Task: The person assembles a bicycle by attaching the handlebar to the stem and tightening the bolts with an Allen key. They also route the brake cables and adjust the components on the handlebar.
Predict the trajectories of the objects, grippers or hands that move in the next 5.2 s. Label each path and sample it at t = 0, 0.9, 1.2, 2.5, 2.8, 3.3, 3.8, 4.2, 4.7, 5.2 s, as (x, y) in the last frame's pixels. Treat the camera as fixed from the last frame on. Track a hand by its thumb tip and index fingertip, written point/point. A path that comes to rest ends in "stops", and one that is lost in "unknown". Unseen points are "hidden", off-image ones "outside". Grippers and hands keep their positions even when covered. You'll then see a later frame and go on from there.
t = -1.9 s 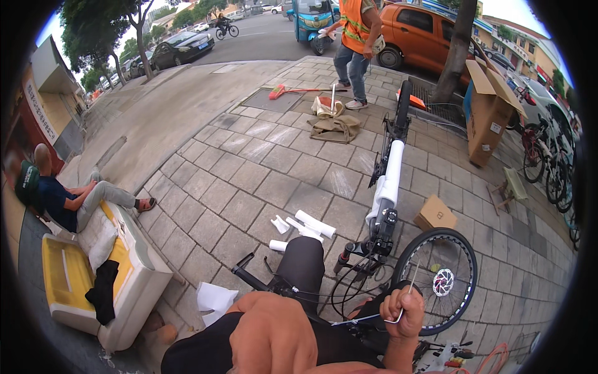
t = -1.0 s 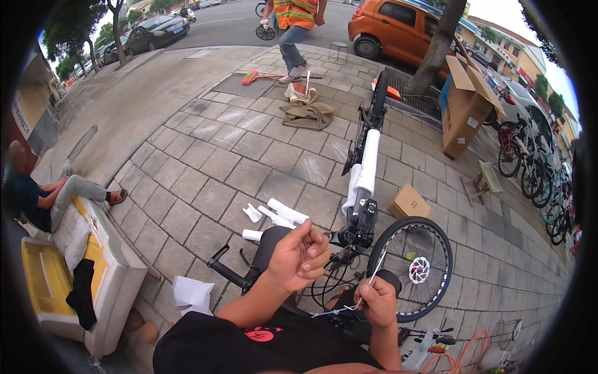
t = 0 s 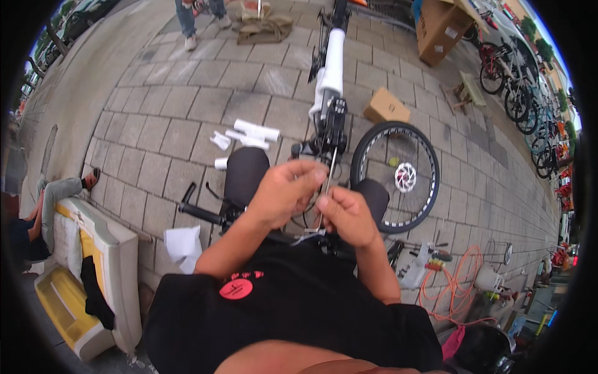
silver Allen key: (329, 182) (316, 185) (308, 194) (308, 181) (305, 185) (299, 190) (299, 187) (299, 182) (305, 180) (311, 196)
left hand: (319, 171)/(324, 173) (320, 162)/(318, 171) (315, 157)/(315, 164) (311, 150)/(314, 157) (309, 150)/(313, 159) (306, 146)/(309, 155) (307, 144)/(310, 152) (308, 132)/(315, 148) (303, 127)/(317, 147) (320, 148)/(329, 166)
right hand: (321, 199)/(319, 213) (315, 190)/(309, 206) (316, 186)/(301, 199) (312, 190)/(299, 198) (308, 188)/(300, 200) (308, 187)/(300, 201) (305, 187)/(295, 202) (300, 187)/(299, 204) (310, 184)/(309, 204) (302, 216)/(313, 227)

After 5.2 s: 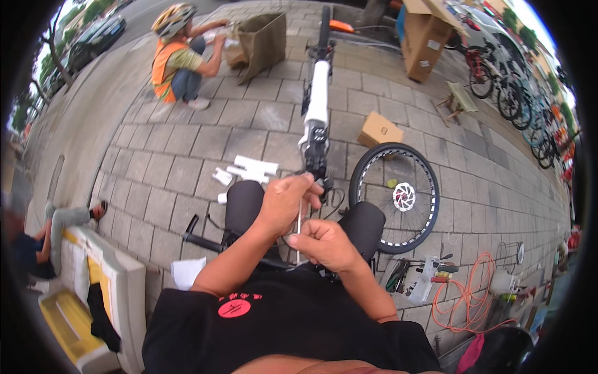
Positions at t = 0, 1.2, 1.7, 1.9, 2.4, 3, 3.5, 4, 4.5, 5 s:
silver Allen key: (300, 220) (323, 220) (322, 214) (317, 220) (320, 225) (325, 223) (325, 222) (322, 224) (324, 221) (324, 220)
left hand: (305, 175)/(316, 191) (323, 191)/(323, 196) (320, 189)/(326, 196) (319, 189)/(323, 193) (329, 197)/(327, 199) (330, 188)/(331, 199) (327, 186)/(335, 192) (329, 189)/(329, 201) (329, 194)/(331, 202) (326, 191)/(331, 196)
right hand: (292, 238)/(304, 248) (326, 215)/(315, 225) (323, 214)/(318, 225) (317, 211)/(314, 221) (310, 242)/(310, 250) (318, 233)/(315, 232) (320, 239)/(312, 228) (322, 228)/(311, 229) (327, 220)/(322, 228) (329, 219)/(320, 225)

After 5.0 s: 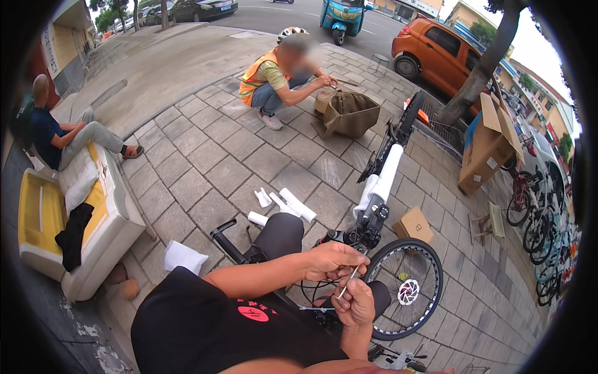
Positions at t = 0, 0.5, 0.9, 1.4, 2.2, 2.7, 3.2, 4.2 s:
left hand: (364, 258)/(364, 264) (364, 257)/(363, 263) (364, 259)/(361, 266) (364, 259)/(361, 265) (365, 257)/(362, 266) (366, 253)/(364, 261) (364, 249)/(364, 257) (357, 245)/(363, 250)

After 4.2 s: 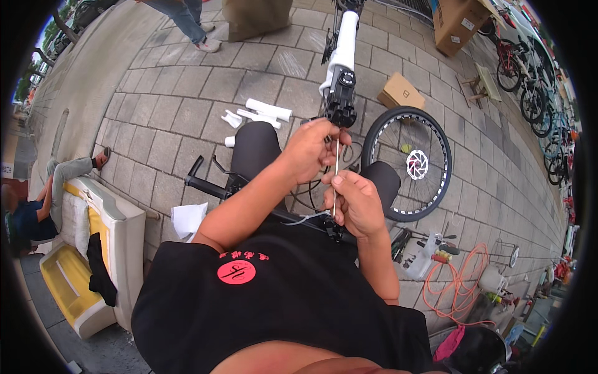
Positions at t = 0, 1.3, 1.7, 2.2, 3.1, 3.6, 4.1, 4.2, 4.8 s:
silver Allen key: (336, 173) (332, 162) (327, 163) (320, 164) stops
black stem faceplate: (342, 116) (343, 115) (342, 116) (336, 119) (332, 117) stops
left hand: (333, 127)/(344, 130) (327, 106)/(345, 122) (327, 110)/(340, 121) (321, 113)/(326, 125) (317, 107)/(317, 121) stops
right hand: (338, 176)/(324, 180) (339, 157)/(323, 160) (332, 157)/(324, 159) (327, 155)/(314, 158) (324, 149)/(309, 155) (318, 151)/(308, 157) stops

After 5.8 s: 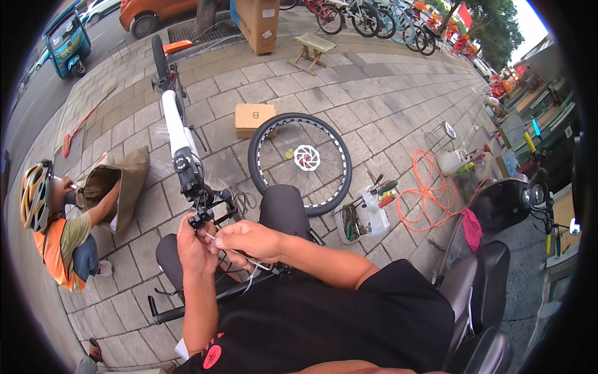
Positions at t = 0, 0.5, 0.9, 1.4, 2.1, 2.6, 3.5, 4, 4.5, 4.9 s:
silver Allen key: (232, 249) hidden hidden hidden (260, 225) (254, 236) hidden hidden (365, 300) hidden
black handlebar with brake levers: (232, 291) (232, 291) (232, 291) (232, 291) (232, 291) (232, 291) (232, 291) (254, 298) (256, 286) (251, 294)
black stem faceplate: (200, 220) (232, 236) (250, 252) (262, 239) (249, 225) (245, 235) (249, 251) (279, 253) (341, 271) (304, 263)
left hand: (189, 215)/(197, 222) (226, 237)/(238, 235) (240, 253)/(249, 257) (202, 261)/(236, 254) (213, 316)/(211, 313) (236, 314)/(230, 310) (179, 346)/(173, 339) (253, 306)/(246, 291) (257, 304)/(249, 275) (272, 292)/(247, 280)
right hand: (217, 238)/(214, 250) (239, 250)/(238, 231) (254, 263)/(254, 252) (264, 257)/(257, 244) (250, 240)/(247, 225) (249, 249)/(249, 233) (257, 264)/(251, 253) (282, 269)/(279, 259) (325, 289)/(332, 270) (300, 273)/(302, 266)

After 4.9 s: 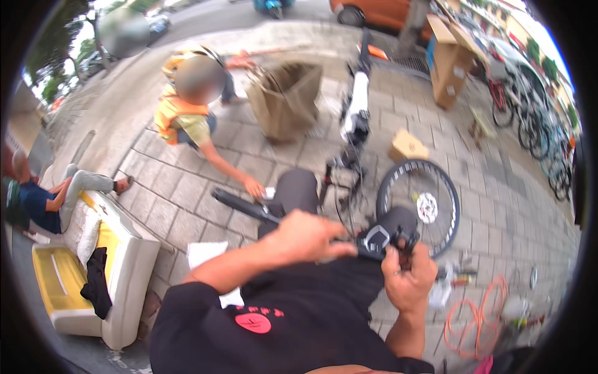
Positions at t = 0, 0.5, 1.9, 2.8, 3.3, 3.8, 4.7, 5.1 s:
silver Allen key: hidden hidden (385, 125) (390, 136) (392, 143) (383, 136) (370, 141) hidden
black handlebar with brake levers: (332, 243) (330, 252) (362, 138) (352, 136) (351, 135) (354, 138) stops
black stem faceplate: (404, 240) (365, 226) (397, 109) (381, 111) (371, 139) (365, 138) (361, 139) (358, 139)
left hand: (350, 253)/(338, 232) (330, 261)/(334, 243) (360, 148)/(353, 128) (349, 146)/(354, 124) (349, 146)/(360, 123) (351, 150)/(369, 125) (351, 151)/(365, 128) (349, 151)/(364, 128)
right hand: (393, 247)/(400, 241) (364, 240)/(372, 234) (391, 125)/(404, 119) (379, 123)/(389, 118) (367, 149)/(370, 146) (372, 156)/(381, 154) (366, 152)/(381, 137) (375, 205)/(378, 205)

